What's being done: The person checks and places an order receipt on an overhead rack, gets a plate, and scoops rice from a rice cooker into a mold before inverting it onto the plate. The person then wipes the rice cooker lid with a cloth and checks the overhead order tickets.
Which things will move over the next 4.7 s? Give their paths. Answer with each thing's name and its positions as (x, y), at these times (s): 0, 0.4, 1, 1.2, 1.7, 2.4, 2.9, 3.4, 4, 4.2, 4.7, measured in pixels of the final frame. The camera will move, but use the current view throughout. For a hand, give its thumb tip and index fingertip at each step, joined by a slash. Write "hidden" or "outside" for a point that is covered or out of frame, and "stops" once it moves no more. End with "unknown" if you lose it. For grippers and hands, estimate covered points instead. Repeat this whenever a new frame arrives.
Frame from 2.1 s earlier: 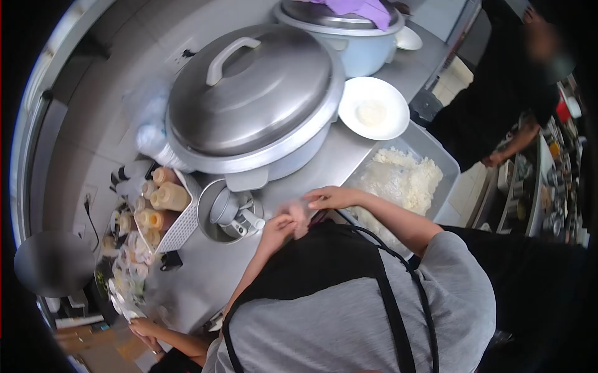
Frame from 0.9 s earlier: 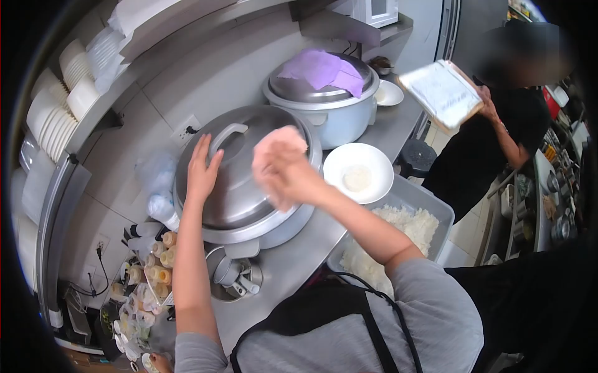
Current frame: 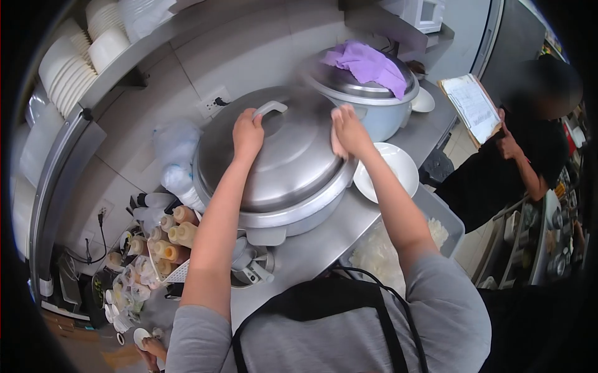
pink cloth: (338, 135) (275, 136) (315, 109) (281, 102) (214, 175) (348, 124) (252, 205) (285, 206) (323, 239) (300, 258) (297, 249)
steel pot with scoops: (249, 261) (249, 261) (249, 261) (249, 261) (249, 261) (249, 261) (249, 261) (249, 261) (249, 261) (249, 261) (232, 275)
left hand: (258, 112)/(254, 109) (251, 110)/(253, 108) (254, 214)/(217, 176) (257, 209)/(216, 174) (256, 205)/(195, 182) (258, 205)/(216, 177) (222, 194)/(216, 179) (219, 195)/(212, 180) (198, 261)/(197, 257) (210, 270)/(212, 273) (223, 293)/(220, 288)
right hand: (334, 121)/(336, 110) (270, 143)/(269, 133) (304, 97)/(299, 93) (269, 95)/(271, 95) (236, 200)/(222, 200) (343, 119)/(345, 111) (262, 233)/(252, 217) (307, 224)/(290, 219) (328, 250)/(324, 246) (317, 266)/(307, 264) (297, 270)/(289, 256)

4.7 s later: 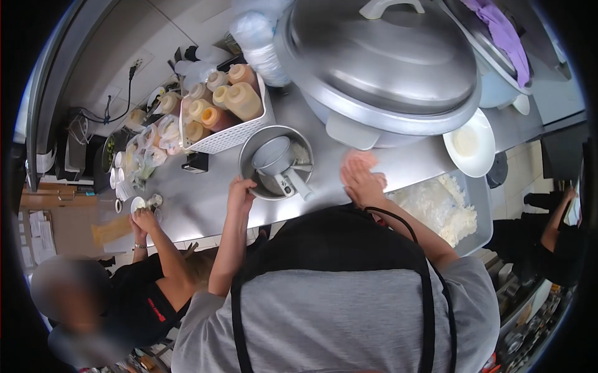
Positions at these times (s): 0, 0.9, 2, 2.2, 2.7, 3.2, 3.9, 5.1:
pink cloth: (359, 163) (319, 175) (322, 190) (323, 193) (441, 167) (424, 177) (423, 178) (391, 138)
steel pot with scoops: (277, 163) (232, 199) (216, 202) (255, 187) (299, 165) (301, 162) (297, 162) (295, 159)
left hand: (254, 181)/(253, 173) (216, 223)/(211, 220) (199, 227)/(195, 218) (229, 208)/(225, 203) (268, 178)/(260, 180) (272, 175)/(264, 178) (272, 175)/(265, 178) (276, 176)/(270, 179)
right hand: (348, 186)/(347, 167) (330, 202)/(319, 188) (242, 206)/(235, 209) (308, 217)/(295, 191) (443, 191)/(452, 172) (438, 182)/(452, 182) (439, 183)/(439, 177) (420, 139)/(416, 132)

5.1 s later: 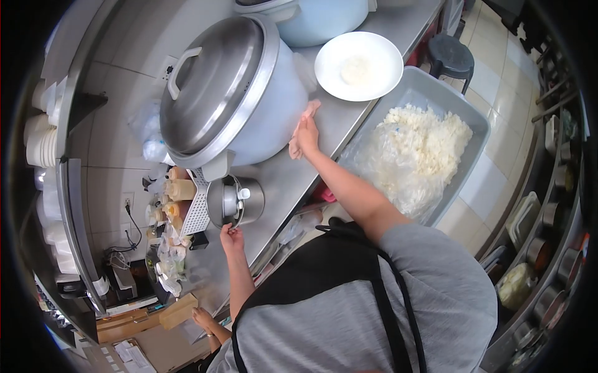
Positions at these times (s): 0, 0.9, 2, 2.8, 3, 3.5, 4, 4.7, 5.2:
pink cloth: (302, 129) (321, 117) (239, 247) (239, 247) (239, 247) (230, 249) (229, 252) (227, 247) (227, 247)
left hand: (230, 220)/(226, 224) (221, 225)/(231, 225) (304, 314)/(309, 315) (301, 317)/(305, 319) (305, 330)/(308, 329) (315, 334)/(317, 333) (310, 339)/(311, 337) (311, 328)/(315, 329) (308, 328)/(310, 328)
right hand: (301, 115)/(301, 111) (309, 137)/(302, 124) (331, 248)/(330, 241) (307, 258)/(308, 252) (291, 248)/(291, 241) (238, 264)/(228, 255) (236, 266)/(226, 258) (237, 261)/(226, 253) (237, 261)/(228, 252)

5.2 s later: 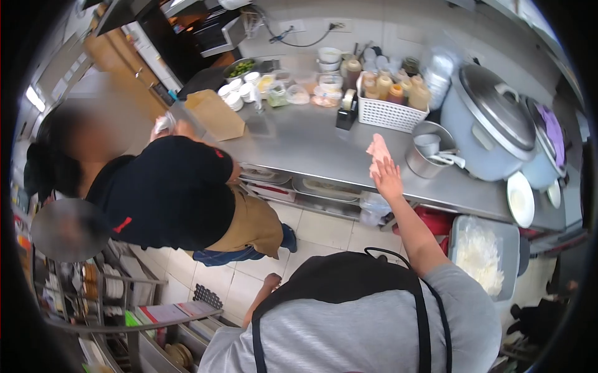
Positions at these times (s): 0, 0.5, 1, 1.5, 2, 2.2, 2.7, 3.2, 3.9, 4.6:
pink cloth: (378, 155) (382, 162) (354, 140) (326, 126) (260, 127) (249, 157) (336, 143) (288, 139) (183, 146) (178, 130)
left hand: (281, 278)/(281, 279) (287, 266)/(287, 267) (277, 267)/(276, 269) (273, 252)/(275, 255) (276, 269)/(278, 273) (275, 259)/(277, 263) (252, 265)/(253, 268) (246, 284)/(246, 287) (215, 260)/(216, 263) (168, 242)/(170, 246)
right hand: (375, 171)/(379, 158) (383, 168)/(390, 158) (351, 142)/(352, 128) (317, 137)/(321, 120) (258, 142)/(258, 124) (257, 172)/(250, 160) (332, 151)/(329, 136) (281, 146)/(280, 130) (185, 155)/(179, 144) (168, 130)/(173, 120)

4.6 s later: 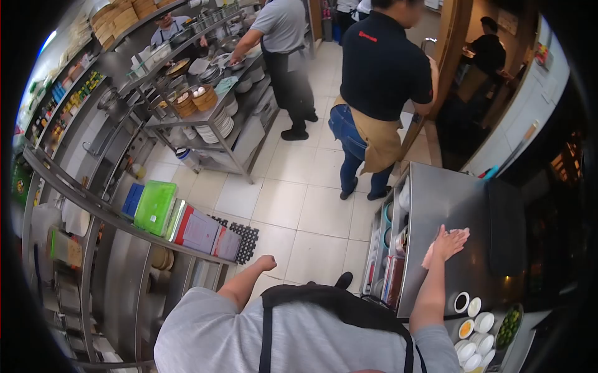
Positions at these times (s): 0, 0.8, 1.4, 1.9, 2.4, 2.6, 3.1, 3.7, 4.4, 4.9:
pink cloth: (445, 244) (483, 209) (427, 191) (411, 276) (421, 354) (414, 335) outside outside outside outside
left hand: (277, 261)/(273, 261) (289, 252)/(287, 251) (302, 238)/(300, 237) (295, 253)/(297, 250) (289, 256)/(290, 253) (308, 265)/(306, 263) (338, 328)/(339, 325) (332, 321)/(335, 318) outside outside
right hand: (444, 224)/(460, 227) (475, 207)/(483, 201) (413, 204)/(426, 191) (397, 291)/(406, 276) (429, 349)/(435, 351) (405, 337)/(421, 335) outside outside outside outside

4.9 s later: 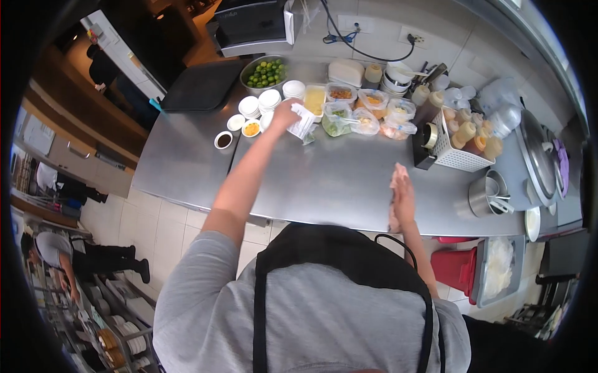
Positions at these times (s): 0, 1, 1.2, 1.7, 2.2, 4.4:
pink cloth: (397, 186) (313, 178) (276, 178) (248, 218) (266, 193) (315, 181)
loose white paper receipt: (301, 122) (279, 122) stops
left hand: (301, 119)/(302, 102) (246, 230)/(244, 231) (265, 288)/(263, 292) (287, 320)/(285, 323) (282, 312)/(280, 314) (251, 247)/(250, 248)
right hand: (395, 183)/(397, 169) (314, 185)/(306, 171) (272, 180)/(261, 169) (253, 223)/(238, 217) (271, 199)/(258, 191) (328, 186)/(322, 182)

